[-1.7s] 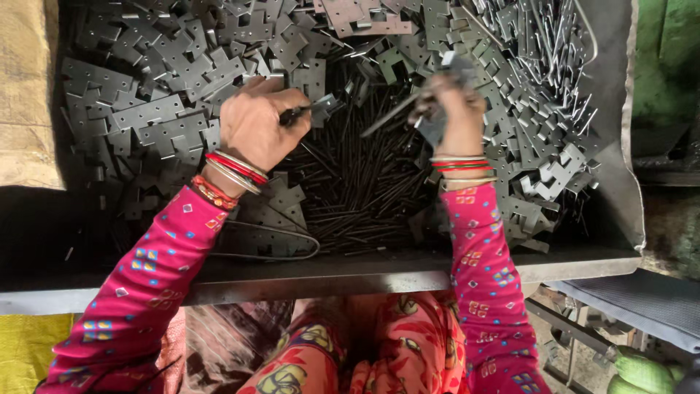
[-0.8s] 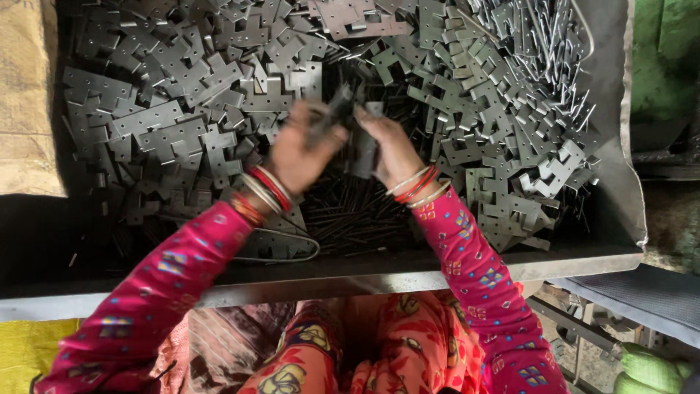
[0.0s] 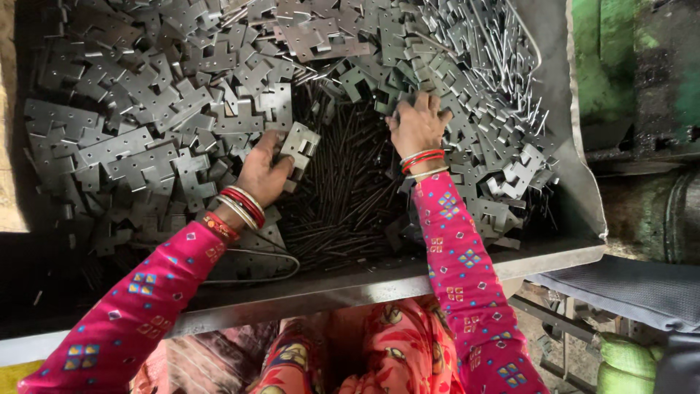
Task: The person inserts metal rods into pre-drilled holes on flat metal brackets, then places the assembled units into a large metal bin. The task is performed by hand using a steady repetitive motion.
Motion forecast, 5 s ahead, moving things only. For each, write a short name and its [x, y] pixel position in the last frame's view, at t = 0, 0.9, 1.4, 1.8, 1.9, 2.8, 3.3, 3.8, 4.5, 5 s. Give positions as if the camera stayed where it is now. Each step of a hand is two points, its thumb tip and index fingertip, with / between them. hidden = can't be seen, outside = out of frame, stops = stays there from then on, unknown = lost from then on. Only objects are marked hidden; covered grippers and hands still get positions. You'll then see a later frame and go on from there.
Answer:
notched steel hinge leaf: [293, 151] [284, 142] [258, 123] [1, 34] hidden hidden hidden hidden hidden hidden
notched steel hinge leaf: [306, 153] [296, 146] [271, 124] hidden hidden hidden hidden hidden hidden hidden
notched steel hinge leaf: hidden [428, 105] [388, 136] [397, 126] [402, 130] [331, 228] [350, 187] [358, 183] [306, 178] [318, 193]
notched steel hinge leaf: hidden hidden hidden hidden hidden hidden [237, 159] [230, 156] [292, 176] [304, 188]
thin metal rod: hidden hidden hidden hidden hidden hidden [323, 208] [344, 210] hidden hidden
left hand: [289, 160]/[289, 143] [278, 152]/[277, 134] [250, 135]/[243, 107] outside outside [250, 231]/[253, 196] [250, 174]/[249, 160] [225, 150]/[233, 141] [289, 185]/[293, 167] [304, 196]/[306, 178]
right hand: [387, 119]/[399, 109] [467, 93]/[453, 104] [424, 97]/[408, 99] [425, 102]/[413, 101] [431, 99]/[421, 97] [348, 240]/[336, 220] [335, 202]/[335, 192] [342, 168]/[330, 169] [339, 170]/[347, 145] [384, 121]/[397, 108]

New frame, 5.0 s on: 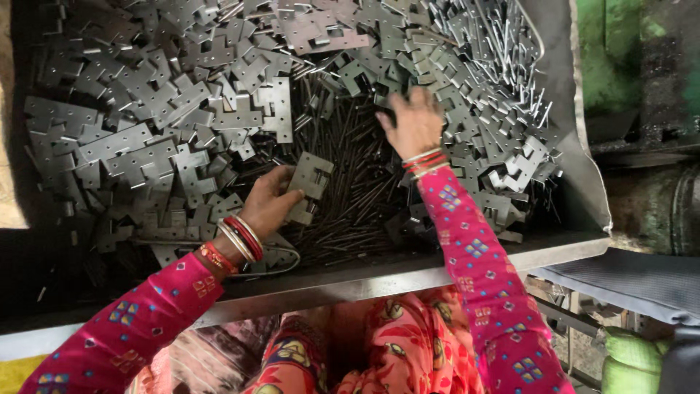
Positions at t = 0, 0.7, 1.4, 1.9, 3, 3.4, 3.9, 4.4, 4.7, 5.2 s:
notched steel hinge leaf: [316, 189] [312, 187] [264, 114] hidden hidden hidden hidden hidden hidden hidden
notched steel hinge leaf: [302, 184] [298, 181] [250, 116] hidden hidden hidden hidden hidden hidden hidden
notched steel hinge leaf: hidden hidden [359, 100] [368, 108] [289, 167] [405, 96] [232, 123] hidden hidden hidden
notched steel hinge leaf: hidden hidden hidden hidden [242, 148] [221, 119] [219, 127] hidden hidden hidden
notched steel hinge leaf: hidden hidden hidden hidden [363, 95] [363, 95] [363, 95] [363, 95] [373, 93] [406, 96]
notched steel hinge leaf: [279, 109] [279, 109] [279, 109] [279, 109] [279, 109] [279, 109] [279, 109] [279, 109] [279, 109] [291, 118]
left hand: [302, 192]/[304, 174] [299, 191]/[302, 173] [229, 158]/[235, 121] outside [251, 161]/[241, 144] [206, 149]/[208, 112] [220, 154]/[203, 127] outside [276, 140]/[272, 115] [277, 123]/[272, 108]
right hand: [383, 116]/[395, 102] [378, 114]/[385, 102] [388, 100]/[390, 99] [396, 101]/[395, 93] [309, 175]/[312, 166] [380, 103]/[379, 100] [305, 143]/[307, 124] [387, 102]/[401, 95] [392, 85]/[399, 87] [450, 62]/[397, 69]

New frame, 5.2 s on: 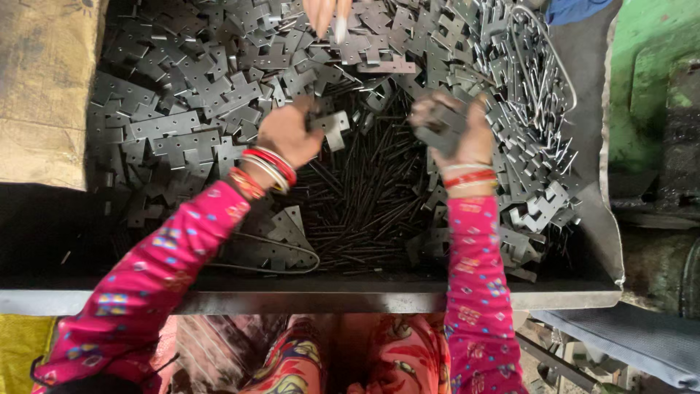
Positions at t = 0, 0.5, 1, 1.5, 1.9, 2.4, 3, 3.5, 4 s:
notched steel hinge leaf: [443, 124] [389, 83] [340, 125] [336, 127] [370, 104] [380, 116] hidden hidden hidden
notched steel hinge leaf: [329, 127] [299, 114] [295, 109] [296, 110] [294, 111] [306, 120] hidden hidden hidden
notched steel hinge leaf: hidden hidden hidden hidden hidden hidden hidden [364, 94] [363, 122]
left hand: [315, 130]/[312, 115] [288, 113]/[287, 107] [281, 100]/[288, 97] [282, 103]/[289, 100] [282, 102]/[288, 100] [308, 108]/[306, 94] outside [251, 75]/[239, 66] [338, 99]/[344, 89]
right hand: [489, 99]/[438, 98] [376, 81]/[383, 71] [341, 138]/[349, 120] [329, 132]/[342, 122] [353, 115]/[357, 110] [373, 102]/[359, 103] [388, 95]/[392, 88] [379, 110]/[387, 97] [381, 115]/[387, 105]

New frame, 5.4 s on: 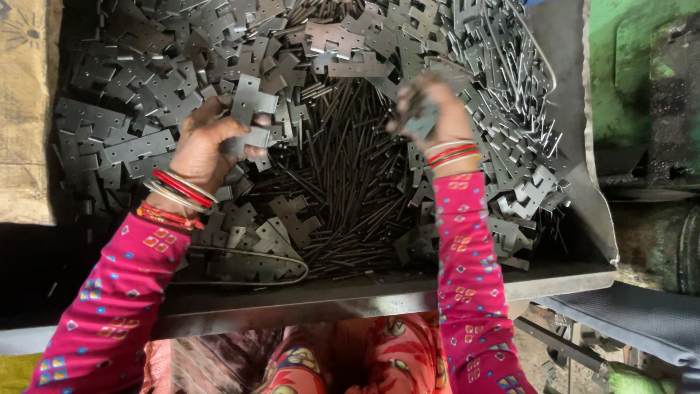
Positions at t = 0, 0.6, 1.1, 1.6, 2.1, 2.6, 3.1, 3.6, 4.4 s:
notched steel hinge leaf: [421, 113] [297, 133] [307, 135] [88, 16] hidden hidden hidden hidden hidden
notched steel hinge leaf: [248, 115] [281, 131] [293, 130] [63, 18] hidden hidden hidden hidden hidden
U-shaped metal wire tongs: [252, 267] [252, 267] [252, 267] [252, 267] [252, 267] [252, 267] [265, 263] [277, 225] [330, 219]
left hand: [241, 126]/[244, 102] [280, 150]/[285, 129] [286, 150]/[294, 131] [49, 102]/[16, 23] [67, 137]/[27, 103] [281, 207]/[279, 192] [259, 253]/[259, 234] [273, 239]/[274, 225] [292, 214]/[278, 194]
right hand: [430, 75]/[416, 78] [330, 122]/[334, 107] [319, 286]/[335, 269] [310, 320]/[330, 289] [310, 319]/[327, 280] [307, 310]/[327, 269] [307, 306]/[326, 265] [319, 270]/[344, 222] [369, 234]/[355, 222]

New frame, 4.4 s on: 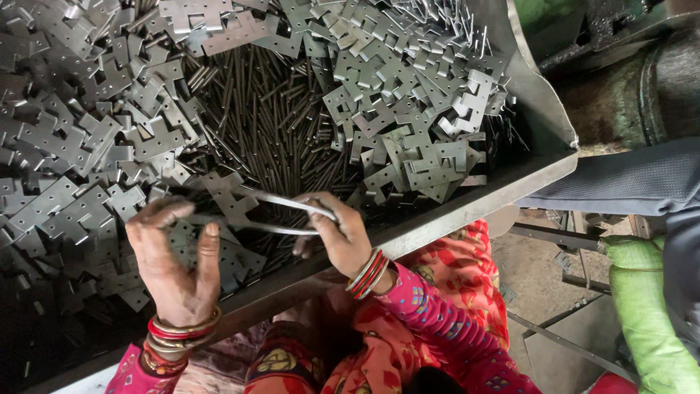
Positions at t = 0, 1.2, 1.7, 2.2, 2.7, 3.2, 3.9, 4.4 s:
U-shaped metal wire tongs: [262, 213] [254, 202] [302, 158] [281, 150] [255, 142] [281, 154] [245, 123] [223, 141]
left hand: [217, 223]/[190, 209] [246, 200]/[263, 190] [306, 219]/[298, 204] [279, 173]/[272, 178] [255, 152]/[246, 154] [298, 192]/[296, 192] [242, 179]/[232, 185] [235, 178]/[224, 188]
right hand: [312, 214]/[295, 206] [288, 255]/[290, 215] [270, 108]/[279, 110] [229, 86]/[253, 82] [206, 60]/[244, 69] [231, 98]/[248, 92] [182, 57]/[204, 63] [173, 78]/[198, 83]

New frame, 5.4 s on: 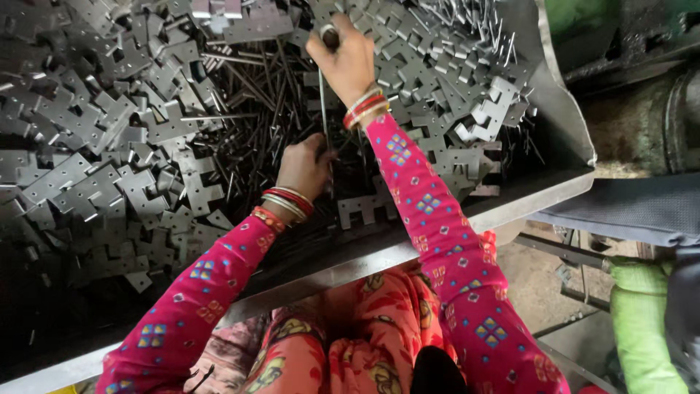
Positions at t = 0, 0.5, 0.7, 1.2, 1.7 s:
U-shaped metal wire tongs: [339, 109] [303, 88] [324, 90] [403, 100] [440, 60]
left hand: [332, 152]/[323, 152] [295, 126]/[281, 112] [312, 203]/[302, 178] [293, 186]/[287, 168] [257, 217]/[250, 186]
right hand: [311, 32]/[329, 33] [309, 29]/[346, 60] unknown

